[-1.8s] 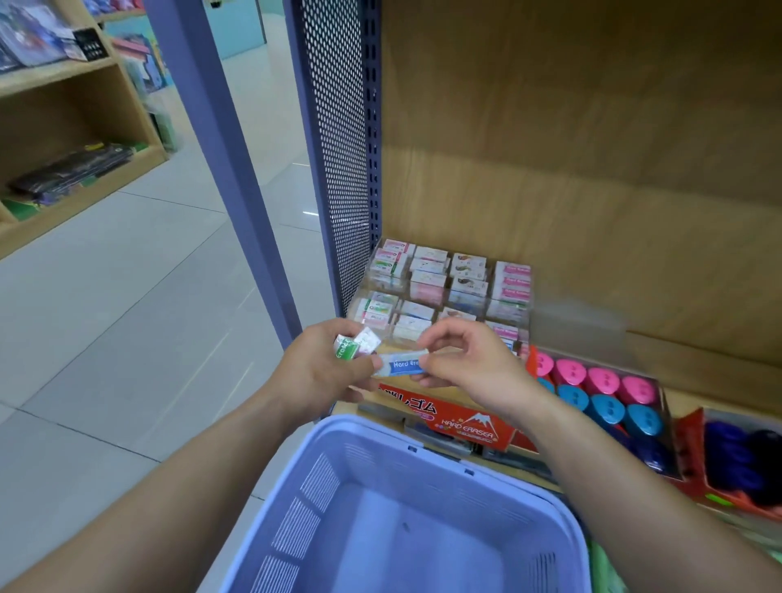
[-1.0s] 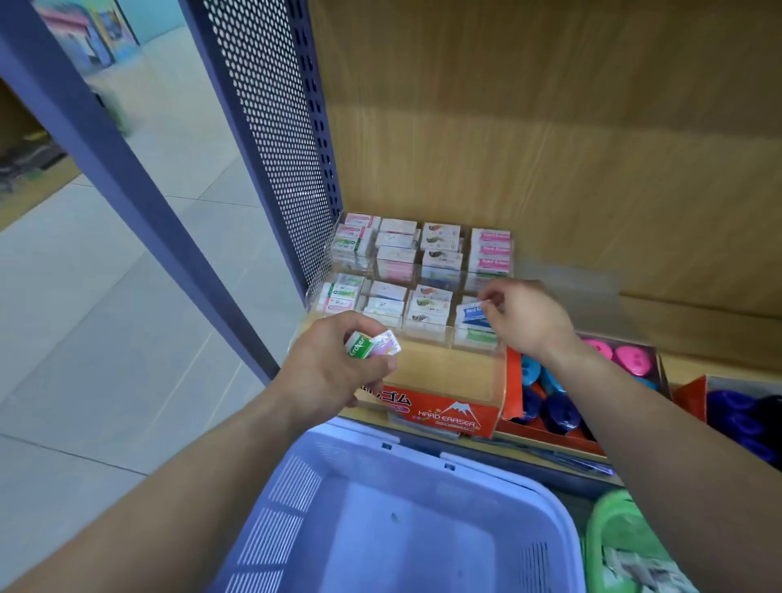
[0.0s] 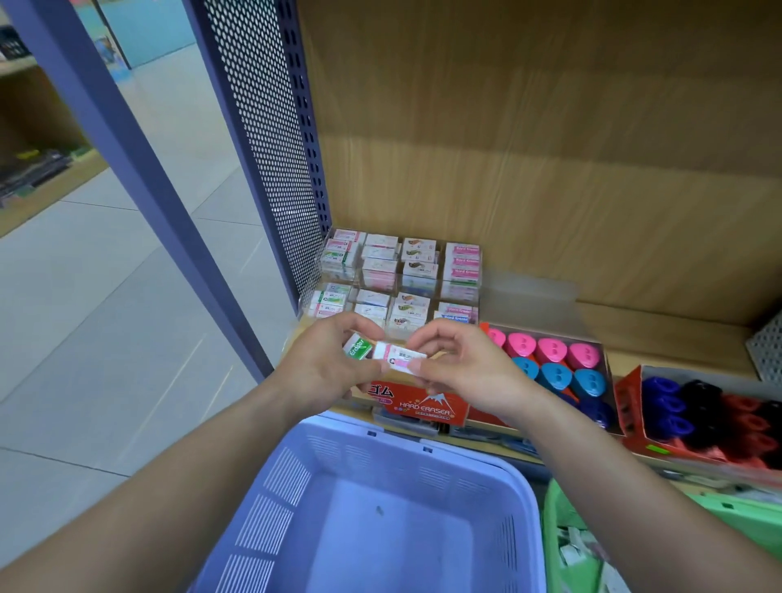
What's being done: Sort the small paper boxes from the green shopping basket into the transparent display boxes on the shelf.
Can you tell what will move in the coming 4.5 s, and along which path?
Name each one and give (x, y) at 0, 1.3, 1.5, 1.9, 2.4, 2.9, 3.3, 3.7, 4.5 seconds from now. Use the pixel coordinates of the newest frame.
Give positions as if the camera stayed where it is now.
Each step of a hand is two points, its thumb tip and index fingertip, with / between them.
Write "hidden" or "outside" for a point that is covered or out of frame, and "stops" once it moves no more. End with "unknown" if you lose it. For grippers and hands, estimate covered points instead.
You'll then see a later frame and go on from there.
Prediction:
white and pink eraser box: (401, 358) (335, 285) (335, 285) (335, 285) (335, 285) (335, 285) (335, 285) hidden hidden
green Hard Eraser box: (358, 347) (286, 339) (293, 333) (330, 346) (455, 310) stops
left hand: (385, 364)/(382, 341) (276, 345)/(273, 326) (280, 342)/(277, 324) (312, 356)/(311, 334) (389, 355)/(388, 324) (408, 348)/(407, 323) (530, 482)/(529, 458) outside outside/(605, 561)
right hand: (411, 365)/(410, 350) (342, 272)/(345, 268) (328, 291)/(314, 283) (336, 351)/(335, 333) (464, 312)/(461, 303) (468, 294)/(466, 288) (603, 477)/(603, 459) outside outside/(647, 549)

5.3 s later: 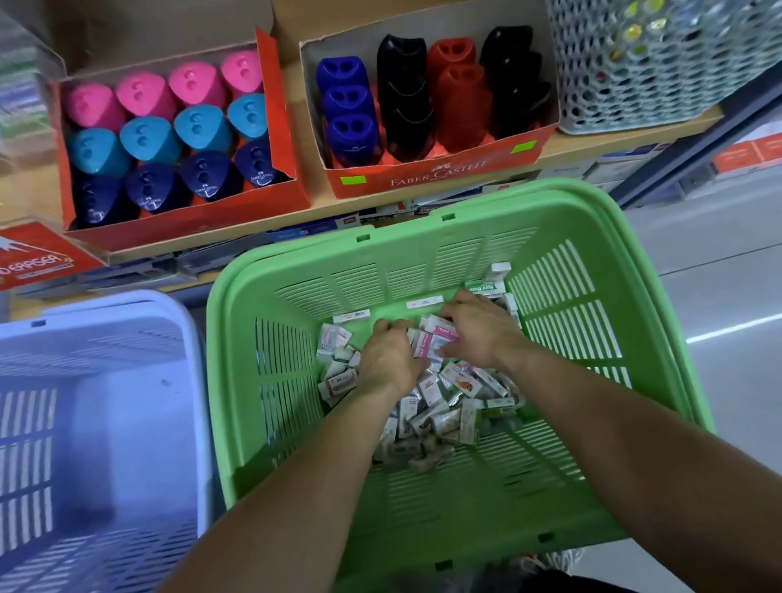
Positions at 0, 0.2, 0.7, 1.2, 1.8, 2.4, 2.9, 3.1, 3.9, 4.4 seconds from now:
pink Hard Eraser box: hidden hidden hidden hidden hidden hidden (476, 314) (472, 313) (518, 289) (289, 319)
handful of small eraser boxes: hidden (422, 344) (438, 347) (444, 345) (433, 335) (425, 333) (423, 333) (433, 331) (470, 295) (103, 415)
left hand: (427, 359)/(407, 319) (429, 359)/(415, 324) (438, 361)/(431, 338) (454, 362)/(429, 330) (460, 355)/(434, 334) (451, 316)/(412, 310) (457, 333)/(419, 311) (464, 336)/(436, 311) (509, 325)/(474, 290) (229, 533)/(150, 378)
right hand: (436, 354)/(438, 316) (442, 340)/(446, 309) (454, 337)/(472, 332) (463, 337)/(480, 341) (456, 334)/(454, 325) (448, 338)/(443, 326) (458, 332)/(459, 320) (454, 334)/(465, 314) (510, 318)/(516, 298) (358, 376)/(344, 302)

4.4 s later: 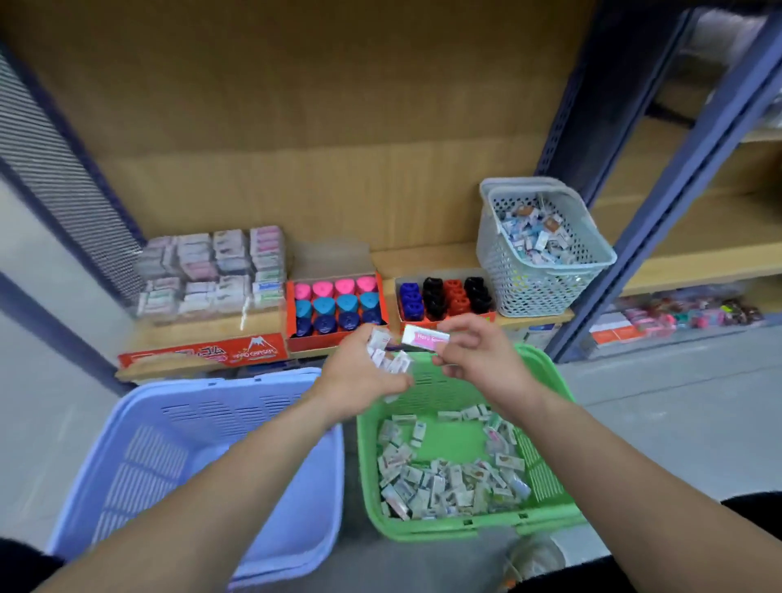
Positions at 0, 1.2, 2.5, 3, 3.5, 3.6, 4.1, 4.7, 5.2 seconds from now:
pink Hard Eraser box: (425, 339) (255, 284) hidden hidden hidden hidden (263, 293) stops
handful of small eraser boxes: (387, 353) (125, 311) (152, 307) (117, 333) (88, 329) (86, 329) (76, 321) (87, 317) (95, 332)
white eraser box with blue stripe: hidden hidden (229, 300) (219, 292) (154, 282) (151, 289) (151, 302) stops
white eraser box with picture: hidden hidden hidden hidden hidden hidden hidden (146, 298) (209, 279)
left hand: (411, 383)/(395, 348) (151, 327)/(134, 306) (186, 317)/(171, 299) (143, 346)/(129, 329) (118, 337)/(103, 320) (116, 336)/(99, 321) (112, 326)/(94, 313) (121, 334)/(112, 310) (126, 339)/(116, 328)
right hand: (439, 353)/(438, 335) (267, 276)/(264, 275) (224, 302)/(220, 283) (227, 291)/(224, 283) (163, 277)/(159, 270) (155, 285)/(149, 279) (127, 307)/(104, 305) (159, 292)/(150, 282) (218, 277)/(219, 270)

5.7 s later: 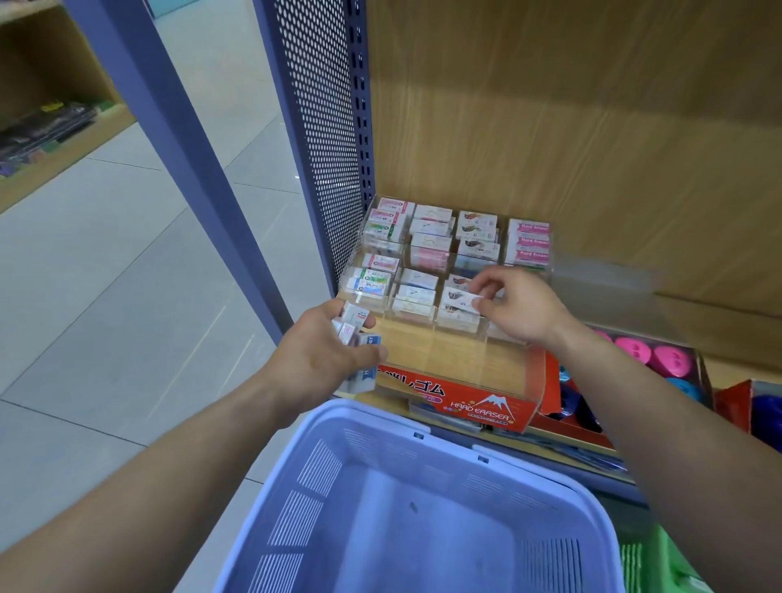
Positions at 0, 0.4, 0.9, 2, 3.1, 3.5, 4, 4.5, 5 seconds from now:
handful of small eraser boxes: (356, 335) (369, 334) (392, 324) (398, 323) (419, 335) (417, 332) (416, 340) (390, 334) (363, 335)
blue Hard Eraser box: (369, 355) (386, 351) (448, 350) (510, 307) (517, 309) stops
white eraser box with blue stripe: hidden hidden hidden hidden (513, 357) (480, 351) (479, 366) (478, 276) (382, 262)
left hand: (386, 350)/(374, 328) (406, 344)/(390, 322) (435, 348)/(415, 326) (438, 336)/(421, 325) (448, 369)/(445, 342) (462, 347)/(448, 342) (450, 371)/(438, 346) (421, 356)/(411, 326) (396, 360)/(379, 338)
right hand: (476, 298)/(469, 292) (472, 303)/(463, 287) (447, 369)/(439, 319) (529, 293)/(518, 286) (509, 355)/(508, 325) (483, 359)/(471, 337) (493, 369)/(489, 352) (487, 273)/(489, 266) (392, 256)/(396, 249)

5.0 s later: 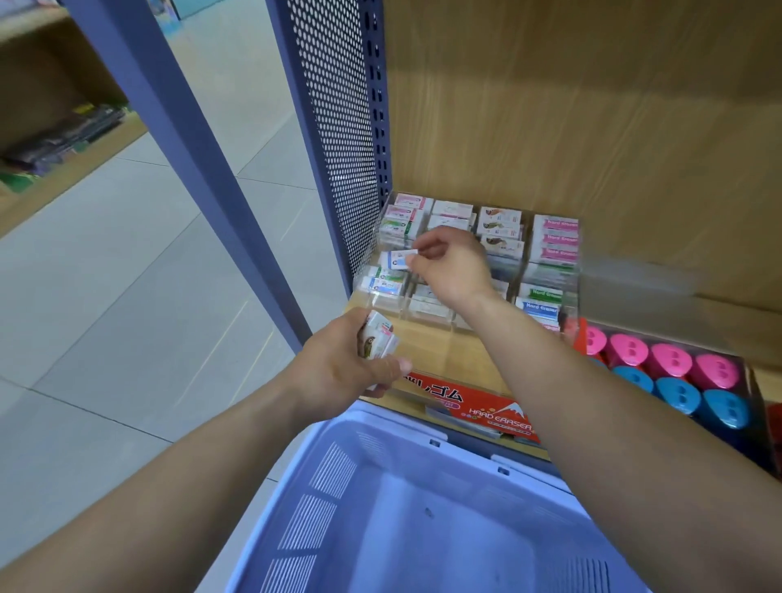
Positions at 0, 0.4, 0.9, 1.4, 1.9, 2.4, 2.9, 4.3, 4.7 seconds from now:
handful of small eraser boxes: (376, 337) (357, 332) (414, 350) (422, 360) (423, 346) (414, 324) (411, 325) hidden hidden
white eraser box with blue stripe: (398, 260) (386, 271) (392, 274) stops
white eraser box with picture: hidden hidden (415, 336) (445, 352) (527, 313) (488, 265) (485, 274) (499, 281) (499, 281)
pink Hard Eraser box: hidden hidden hidden (430, 371) (427, 358) (419, 334) (419, 335) (560, 288) (537, 285)
white eraser box with picture: hidden hidden hidden hidden (418, 339) (408, 317) (405, 317) (428, 333) (436, 321)
left hand: (411, 365)/(393, 341) (394, 361)/(369, 329) (451, 389)/(428, 334) (449, 392)/(439, 347) (450, 379)/(433, 347) (445, 346)/(428, 325) (445, 345)/(427, 324) (431, 344)/(438, 333) (440, 330)/(450, 316)
right hand: (409, 254)/(413, 247) (400, 265)/(395, 260) (417, 353)/(427, 327) (452, 354)/(452, 334) (523, 316)/(532, 293) (501, 266)/(499, 256) (504, 262)/(504, 270) (578, 288)/(581, 278) (553, 275)/(558, 276)

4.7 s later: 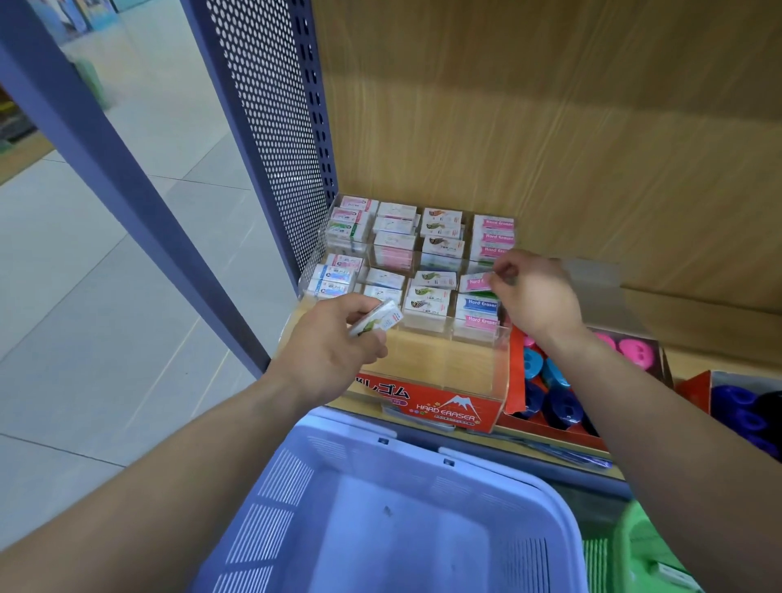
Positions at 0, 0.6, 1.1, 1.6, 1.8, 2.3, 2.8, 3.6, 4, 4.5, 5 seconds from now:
white eraser box with picture: (376, 320) (400, 325) (421, 333) (426, 290) (427, 291) hidden hidden hidden hidden hidden hidden
left hand: (381, 329)/(390, 315) (396, 334)/(395, 312) (399, 344)/(405, 320) (393, 341)/(391, 315) (406, 355)/(403, 328) outside outside outside outside outside outside
right hand: (491, 272)/(496, 273) (491, 281)/(490, 278) (431, 335)/(424, 321) (441, 286)/(433, 280) (444, 295)/(441, 279) outside outside outside outside outside outside

